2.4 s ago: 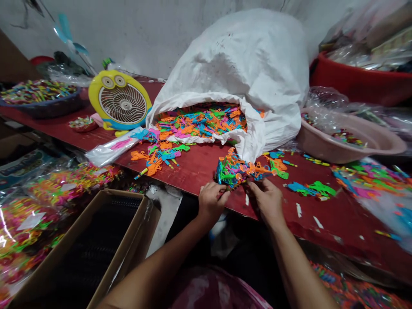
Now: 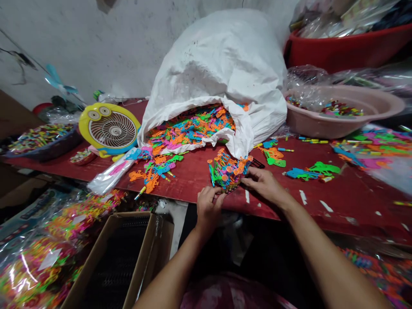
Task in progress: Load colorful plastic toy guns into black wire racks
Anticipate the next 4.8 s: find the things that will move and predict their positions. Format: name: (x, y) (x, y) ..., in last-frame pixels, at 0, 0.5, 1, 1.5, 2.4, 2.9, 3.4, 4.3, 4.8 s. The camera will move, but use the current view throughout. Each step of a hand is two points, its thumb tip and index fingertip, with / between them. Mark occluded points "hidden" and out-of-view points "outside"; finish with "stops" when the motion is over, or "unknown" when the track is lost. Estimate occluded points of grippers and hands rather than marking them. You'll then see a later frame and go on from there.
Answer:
black wire rack loaded with toy guns: (233, 173) (234, 173) (232, 171) (239, 170) (227, 176) (216, 175) (217, 173) stops
left hand: (222, 195)/(223, 193) (214, 190)/(215, 187) (218, 185)/(214, 177) (238, 172)/(236, 165) (222, 171)/(223, 166) (206, 182)/(205, 181) (210, 178)/(208, 182) (211, 179)/(212, 175) (211, 177)/(215, 172)
right hand: (241, 180)/(242, 182) (235, 184)/(235, 188) (234, 185)/(234, 185) (234, 185)/(234, 188) (247, 191)/(244, 189) (230, 203)/(229, 203) (223, 208)/(222, 205) (295, 155)/(288, 154) (303, 156)/(300, 155)

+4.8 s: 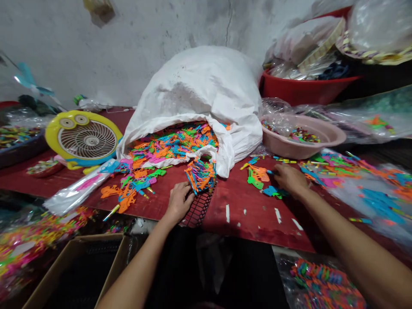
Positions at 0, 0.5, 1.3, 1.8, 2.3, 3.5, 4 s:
bunch of orange toy guns: (259, 173) (262, 180) (213, 189) (212, 189) (215, 191) (203, 185) (211, 183)
left hand: (193, 194)/(197, 188) (193, 193)/(196, 190) (192, 194)/(195, 191) (193, 194)/(196, 190) (192, 194)/(195, 190) (193, 196)/(196, 189) (210, 189)/(207, 181)
right hand: (277, 174)/(274, 173) (249, 187)/(248, 184) (208, 199)/(214, 208) (209, 197)/(214, 200) (209, 197)/(214, 204) (207, 195)/(211, 193) (211, 191)/(214, 191)

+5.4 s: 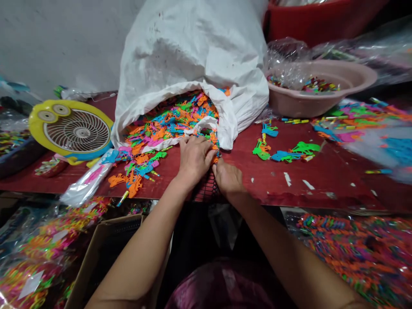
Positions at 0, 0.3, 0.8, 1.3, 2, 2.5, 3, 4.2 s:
black wire rack loaded with toy guns: (207, 172) (208, 170) (207, 165) (213, 166) (221, 165) (221, 165) (220, 162) (215, 162)
bunch of blue and orange toy guns: hidden hidden hidden hidden (342, 132) (335, 128) (279, 183) (237, 168)
left hand: (216, 150)/(213, 153) (217, 150)/(212, 148) (200, 179)/(198, 170) (224, 188)/(214, 176) (238, 185)/(232, 176) (236, 184)/(232, 176) (242, 190)/(239, 172) (202, 174)/(194, 162)
right hand: (215, 165)/(219, 165) (215, 167)/(219, 164) (230, 183)/(227, 181) (233, 180)/(224, 171) (354, 154)/(348, 147) (335, 136)/(335, 139) (298, 192)/(296, 197) (224, 175)/(228, 181)

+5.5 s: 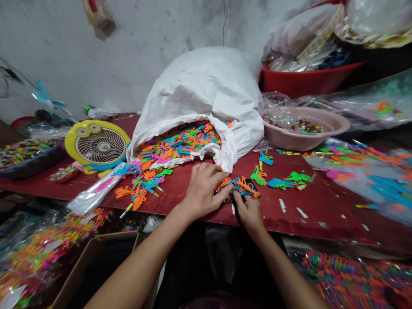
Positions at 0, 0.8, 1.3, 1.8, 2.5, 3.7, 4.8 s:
bunch of blue and orange toy guns: (245, 188) (251, 190) (248, 190) (249, 196) (251, 193) (243, 187) (231, 184)
left hand: (232, 187)/(231, 177) (223, 171)/(227, 169) (224, 174)/(228, 168) (226, 172)/(229, 169) (222, 172)/(225, 165) (230, 180)/(237, 167) (225, 178)/(224, 179)
right hand: (235, 191)/(233, 199) (243, 187)/(237, 183) (236, 189)/(236, 198) (237, 191)/(232, 187) (235, 189)/(232, 187) (238, 193)/(236, 198) (224, 194)/(224, 190)

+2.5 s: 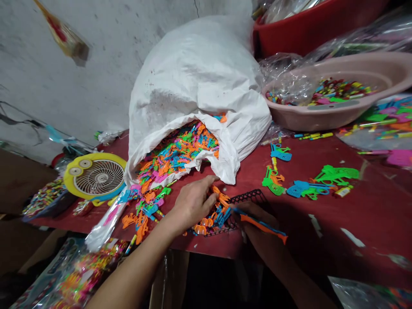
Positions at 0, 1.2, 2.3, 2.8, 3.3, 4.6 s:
black wire rack loaded with toy guns: (220, 216) (218, 218) (220, 209) (224, 208) (221, 212) (212, 217)
bunch of blue and orange toy guns: (259, 224) (249, 210) (234, 204) hidden hidden hidden
left hand: (216, 194)/(220, 181) (220, 217)/(229, 192) (211, 218)/(218, 208) (219, 214)/(222, 202) (220, 218)/(222, 199) (210, 218)/(210, 191)
right hand: (237, 216)/(232, 213) (243, 218)/(243, 222) (225, 222)/(226, 212) (228, 222)/(227, 218) (227, 223)/(228, 228) (222, 218)/(204, 198)

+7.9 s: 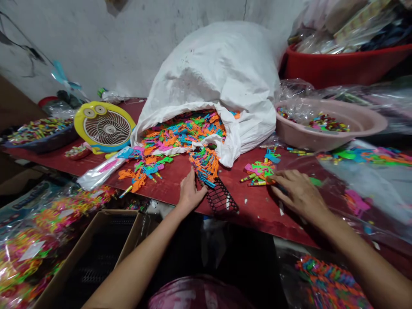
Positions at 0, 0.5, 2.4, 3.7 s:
bunch of green and pink toy guns: (259, 174) (254, 170) (229, 176) (224, 176)
right hand: (272, 187)/(267, 179) (269, 187)/(259, 180) (220, 185)/(221, 185) (214, 184)/(218, 185)

